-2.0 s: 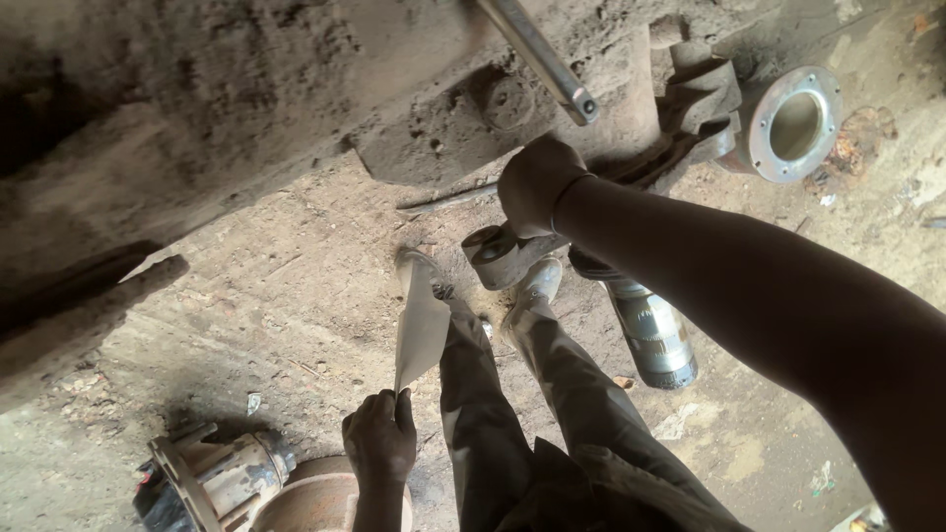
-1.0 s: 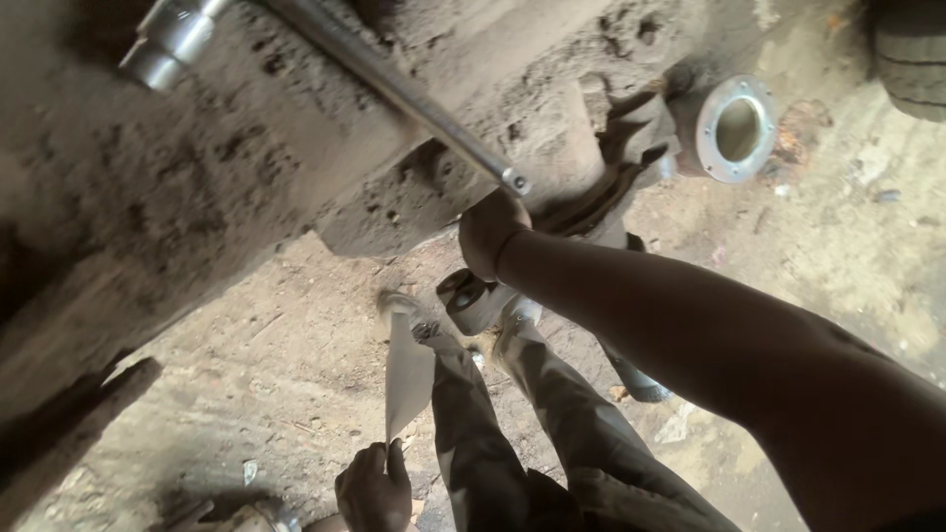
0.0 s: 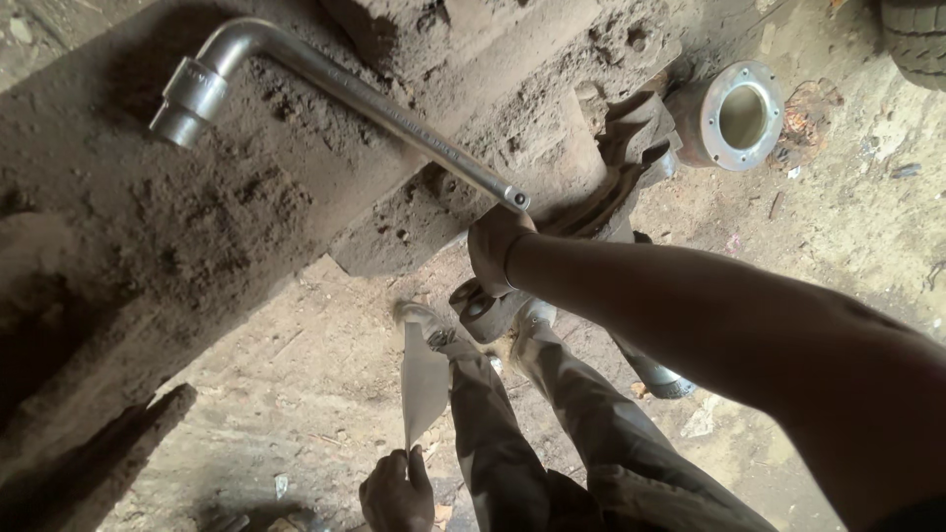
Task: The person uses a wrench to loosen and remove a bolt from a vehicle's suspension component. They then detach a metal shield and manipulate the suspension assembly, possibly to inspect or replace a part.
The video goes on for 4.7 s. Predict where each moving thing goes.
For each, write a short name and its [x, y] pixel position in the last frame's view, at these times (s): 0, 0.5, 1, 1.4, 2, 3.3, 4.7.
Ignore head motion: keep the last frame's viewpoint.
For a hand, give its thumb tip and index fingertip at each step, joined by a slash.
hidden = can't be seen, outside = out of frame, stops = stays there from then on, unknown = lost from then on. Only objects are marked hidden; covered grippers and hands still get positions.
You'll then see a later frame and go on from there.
beige sandpaper strip: [423, 386] [425, 383] [429, 380] [432, 378] [432, 377] [427, 430] [495, 382]
left hand: [416, 449]/[410, 467] [417, 448]/[413, 465] [422, 441]/[419, 458] [425, 439]/[422, 456] [426, 440]/[423, 456] [441, 484]/[430, 493] [479, 259]/[461, 267]
right hand: [505, 272]/[512, 264] [509, 274]/[515, 261] [501, 261]/[509, 252] [502, 257]/[509, 249] [510, 263]/[517, 255] [509, 472]/[503, 466] [549, 434]/[526, 427]

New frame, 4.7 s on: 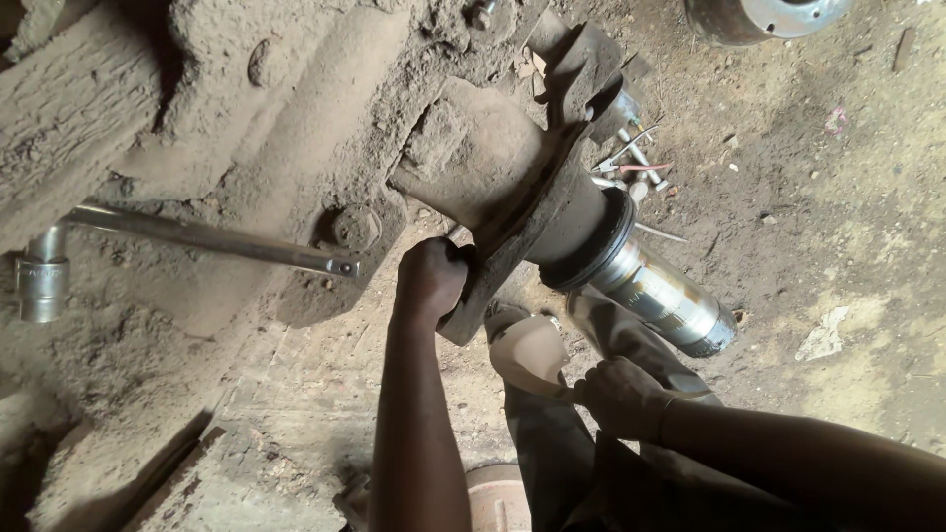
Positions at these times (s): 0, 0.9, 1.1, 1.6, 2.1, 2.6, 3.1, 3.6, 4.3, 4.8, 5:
beige sandpaper strip: [529, 355] [542, 354] [550, 366] [555, 368] [556, 357] [560, 360] [556, 353] [561, 345] [537, 358] stops
small steel bolt: [482, 13] [482, 13] [482, 13] [482, 13] [482, 13] [482, 13] [482, 13] hidden hidden [490, 217] [492, 215]
left hand: [469, 249]/[458, 258] [458, 261]/[466, 258] [460, 273]/[459, 274] [460, 285]/[470, 282] [453, 281]/[457, 289] [462, 275]/[465, 276] [491, 139]/[463, 126] [472, 24]/[450, 28] [483, 211]/[481, 219] [481, 202]/[497, 214] [485, 201]/[495, 216]
right hand: [589, 401]/[567, 394] [594, 399]/[571, 389] [593, 389]/[575, 380] [601, 377]/[589, 367] [606, 387]/[599, 379] [611, 389]/[610, 381] [613, 389]/[616, 380] [615, 392]/[619, 376] [596, 407]/[598, 403] [596, 396]/[600, 398] [592, 411]/[598, 405]

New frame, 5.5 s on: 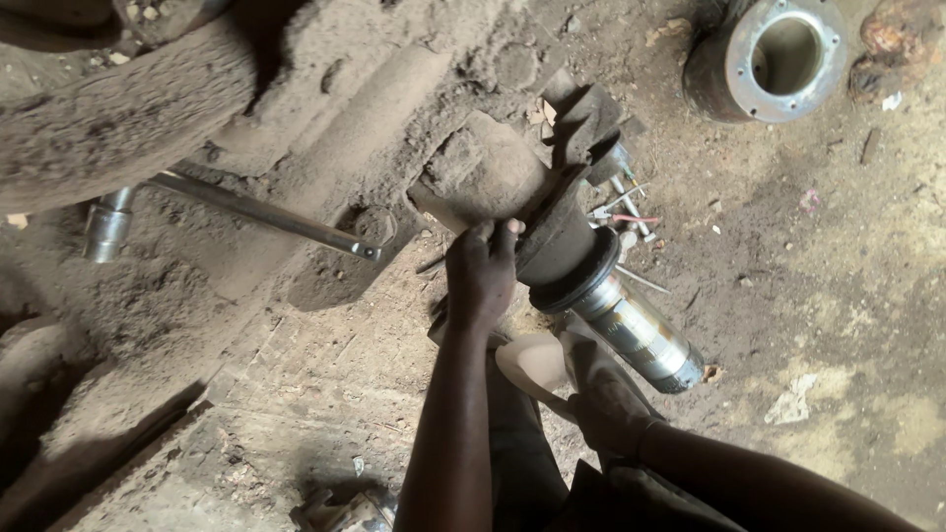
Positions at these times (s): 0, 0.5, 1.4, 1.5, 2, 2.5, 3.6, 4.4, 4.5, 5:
beige sandpaper strip: [532, 365] [532, 361] [532, 355] [533, 355] [543, 358] [587, 339] [672, 418] [648, 414] [638, 426] [633, 422]
left hand: [510, 222]/[490, 223] [517, 220]/[507, 243] [503, 230]/[511, 221] [505, 226]/[512, 219] [503, 230]/[505, 215] [522, 212]/[521, 204] [517, 222]/[508, 226] [522, 231]/[490, 224] [525, 236]/[499, 232] [534, 231]/[501, 265]
right hand: [585, 422]/[584, 419] [581, 419]/[579, 414] [576, 412]/[579, 412] [576, 413]/[578, 412] [582, 408]/[561, 401] [646, 422]/[645, 419] [711, 473]/[695, 464] [681, 481]/[673, 485] [663, 483]/[664, 504] [657, 500]/[656, 505]

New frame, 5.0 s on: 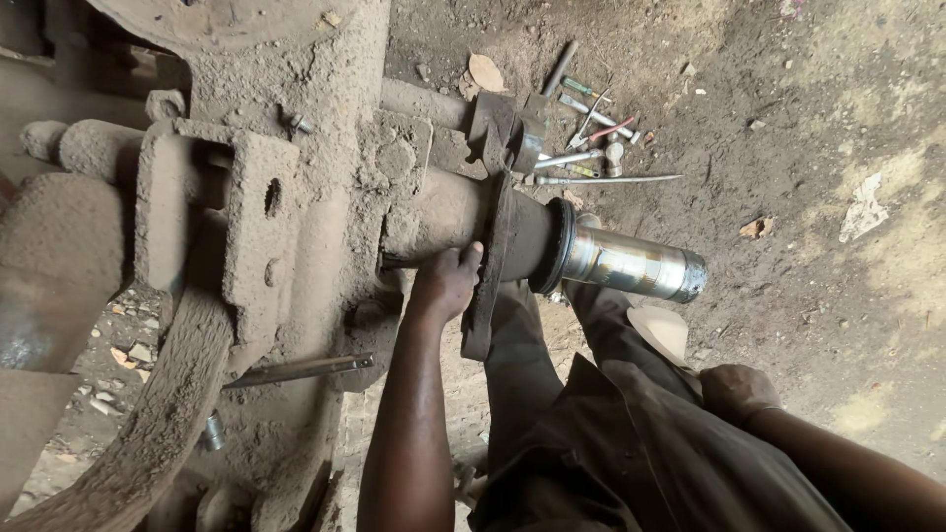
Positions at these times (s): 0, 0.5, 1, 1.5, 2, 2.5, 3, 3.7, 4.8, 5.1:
small steel bolt: [301, 124] [301, 124] [373, 155] [427, 179] [471, 198] [476, 197] hidden hidden [471, 193] [470, 196]
left hand: [478, 242]/[471, 275] [481, 252]/[475, 257] [364, 179]/[347, 161] [296, 146]/[300, 159] [469, 193]/[466, 188] [474, 202]/[469, 193] [476, 195]/[467, 184] [475, 189]/[473, 180] [472, 192]/[468, 183] [471, 197]/[467, 184]
right hand: [700, 393]/[704, 396] [700, 388]/[704, 393] [702, 408]/[701, 407] [698, 408]/[691, 406] stops

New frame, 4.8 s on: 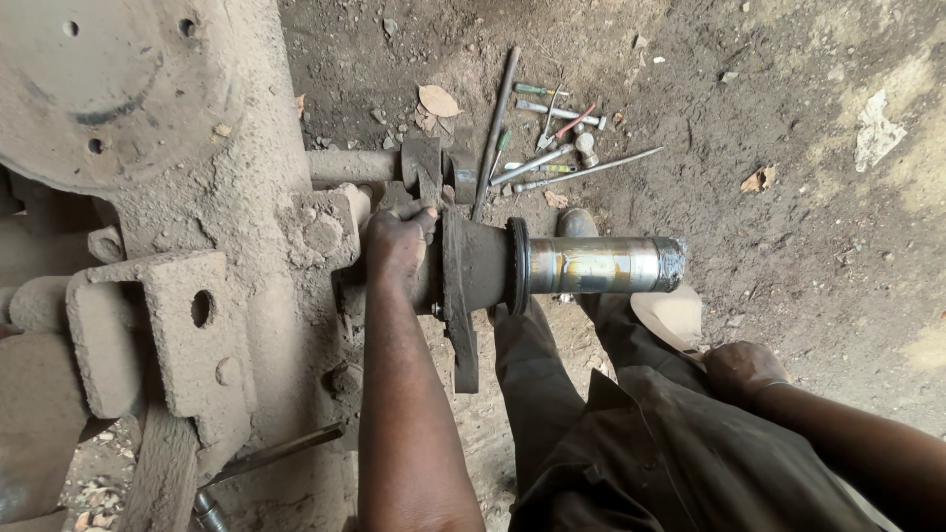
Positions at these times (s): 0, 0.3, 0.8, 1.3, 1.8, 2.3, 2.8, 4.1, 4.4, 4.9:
left hand: [433, 216]/[429, 208] [433, 221]/[428, 209] [432, 230]/[426, 210] [426, 219]/[427, 202] [420, 198]/[411, 203] [424, 219]/[423, 215] [417, 217]/[415, 215] [431, 222]/[427, 213] [431, 225]/[434, 214] [434, 231]/[434, 214]

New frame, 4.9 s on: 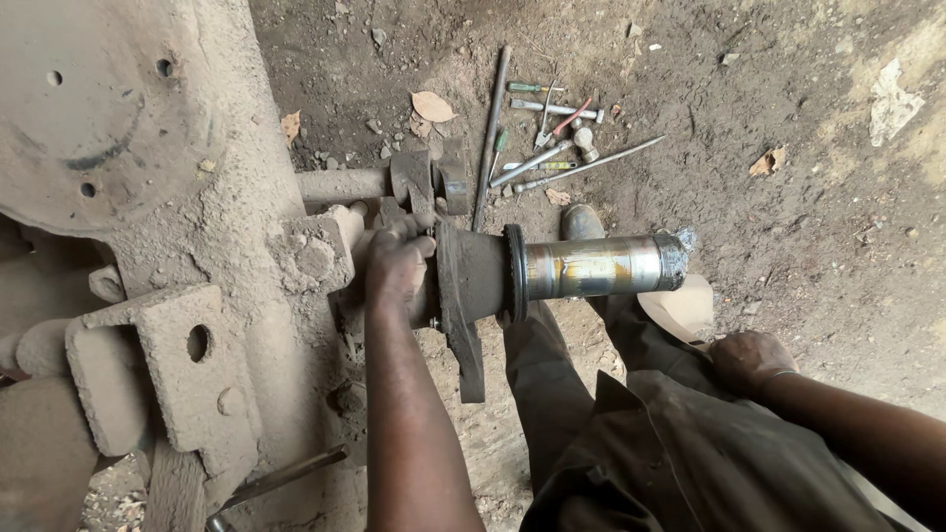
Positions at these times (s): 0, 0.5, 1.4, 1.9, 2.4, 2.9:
left hand: [430, 236]/[430, 218] [422, 226]/[418, 223] [418, 231]/[421, 241] [415, 238]/[421, 222] [420, 241]/[419, 218] [414, 239]/[411, 225]

